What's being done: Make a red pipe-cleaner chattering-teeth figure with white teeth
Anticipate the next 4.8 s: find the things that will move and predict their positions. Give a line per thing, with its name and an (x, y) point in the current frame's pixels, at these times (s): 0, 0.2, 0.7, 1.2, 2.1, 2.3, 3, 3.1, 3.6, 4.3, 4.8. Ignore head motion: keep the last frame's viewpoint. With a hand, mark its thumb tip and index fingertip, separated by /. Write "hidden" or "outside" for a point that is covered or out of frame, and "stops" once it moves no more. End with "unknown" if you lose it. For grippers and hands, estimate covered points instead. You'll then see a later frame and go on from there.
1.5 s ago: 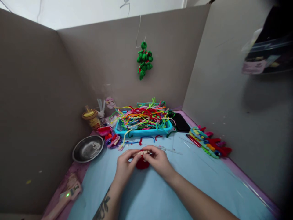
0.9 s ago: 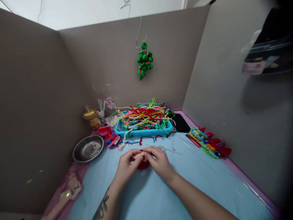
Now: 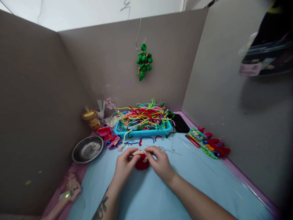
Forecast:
white pipe-cleaner teeth strip: (142, 153) (142, 153) (143, 157) (142, 153) (142, 157) (142, 157) (143, 161) (144, 161) (145, 160) stops
left hand: (138, 155)/(138, 150) (139, 155)/(140, 153) (141, 157)/(143, 156) (137, 154)/(137, 151) (144, 159)/(144, 154) (143, 158)/(144, 155) (140, 160)/(140, 160) (139, 161)/(140, 162) (139, 161)/(141, 161) (141, 161)/(144, 162) (141, 162)/(144, 164)
right hand: (147, 153)/(144, 153) (146, 154)/(142, 153) (146, 155)/(142, 154) (147, 151)/(145, 151) (146, 154)/(146, 157) (145, 155)/(145, 158) (148, 160)/(144, 148) (149, 163)/(143, 151) stops

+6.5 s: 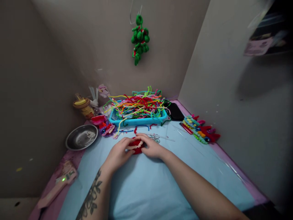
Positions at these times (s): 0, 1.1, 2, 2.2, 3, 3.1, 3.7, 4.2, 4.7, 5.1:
left hand: (133, 150)/(137, 143) (127, 144)/(128, 145) (133, 147)/(135, 143) (135, 147)/(137, 145) (134, 149)/(135, 149) (134, 150)/(135, 150) (133, 147)/(134, 148) (133, 148)/(135, 148) (134, 147)/(137, 148) (131, 149)/(134, 148)
right hand: (144, 149)/(134, 140) (139, 151)/(133, 143) (137, 146)/(135, 148) (138, 146)/(135, 148) (143, 138)/(140, 135) (143, 138)/(140, 137) (141, 140)/(138, 139) (143, 141)/(137, 140) stops

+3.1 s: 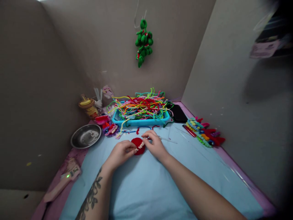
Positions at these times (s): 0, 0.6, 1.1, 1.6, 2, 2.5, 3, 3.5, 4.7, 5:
right hand: (144, 139)/(142, 137) (143, 141)/(140, 140) (145, 142)/(139, 141) (145, 142)/(139, 140) (144, 144)/(138, 142) (143, 148)/(137, 144) (141, 148)/(139, 148) stops

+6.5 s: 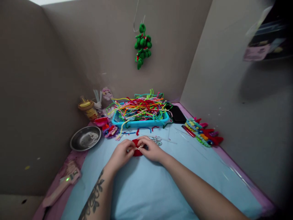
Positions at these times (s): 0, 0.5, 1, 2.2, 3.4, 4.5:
red pipe-cleaner mouth disc: (137, 148) (136, 147) (141, 139) (137, 142) stops
white pipe-cleaner teeth strip: (138, 149) (135, 148) (135, 138) (132, 149) (136, 148) (134, 147)
left hand: (133, 150)/(135, 150) (135, 158)/(137, 139) (138, 147)/(137, 136) (135, 146)/(133, 132) (136, 143)/(135, 133) (136, 143)/(136, 133)
right hand: (141, 148)/(138, 147) (140, 157)/(135, 138) (143, 141)/(147, 128) (141, 143)/(145, 134) (140, 142)/(143, 136) (140, 144)/(142, 135)

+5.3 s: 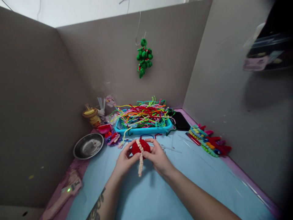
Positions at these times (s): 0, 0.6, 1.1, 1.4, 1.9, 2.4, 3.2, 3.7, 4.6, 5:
red pipe-cleaner mouth disc: (141, 149) (142, 150) (144, 145) (137, 154) (143, 157) stops
white pipe-cleaner teeth strip: (141, 157) (140, 157) (139, 145) (137, 146) (145, 158) (140, 157) (140, 158) (138, 152) (140, 153) (143, 154)
left hand: (141, 153)/(137, 141) (142, 154)/(139, 142) (141, 153)/(139, 147) (132, 150)/(134, 149) (138, 158)/(142, 157) (134, 154)/(136, 155) (133, 153)/(136, 152) (134, 152)/(135, 152) (133, 151)/(135, 151) (141, 156)/(143, 150)
right hand: (142, 153)/(146, 142) (142, 153)/(147, 143) (144, 150)/(149, 141) (144, 151)/(146, 149) (144, 162)/(139, 146) (146, 160)/(142, 159) (143, 166)/(141, 160) (141, 163)/(141, 154) (146, 152)/(144, 154) (146, 151)/(144, 154)

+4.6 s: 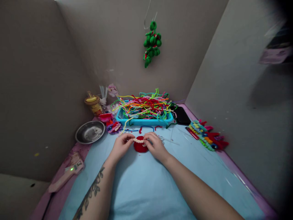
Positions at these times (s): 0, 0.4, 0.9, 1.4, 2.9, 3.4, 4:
left hand: (133, 139)/(135, 139) (141, 143)/(143, 139) (137, 145)/(141, 145) (138, 146)/(141, 146) (138, 144)/(140, 142) (137, 147)/(141, 142) (139, 145)/(141, 146)
right hand: (146, 140)/(143, 142) (146, 140)/(144, 142) (145, 147)/(142, 142) (145, 147)/(141, 142) (141, 146)/(140, 139) (143, 150)/(139, 140) (144, 148)/(140, 140)

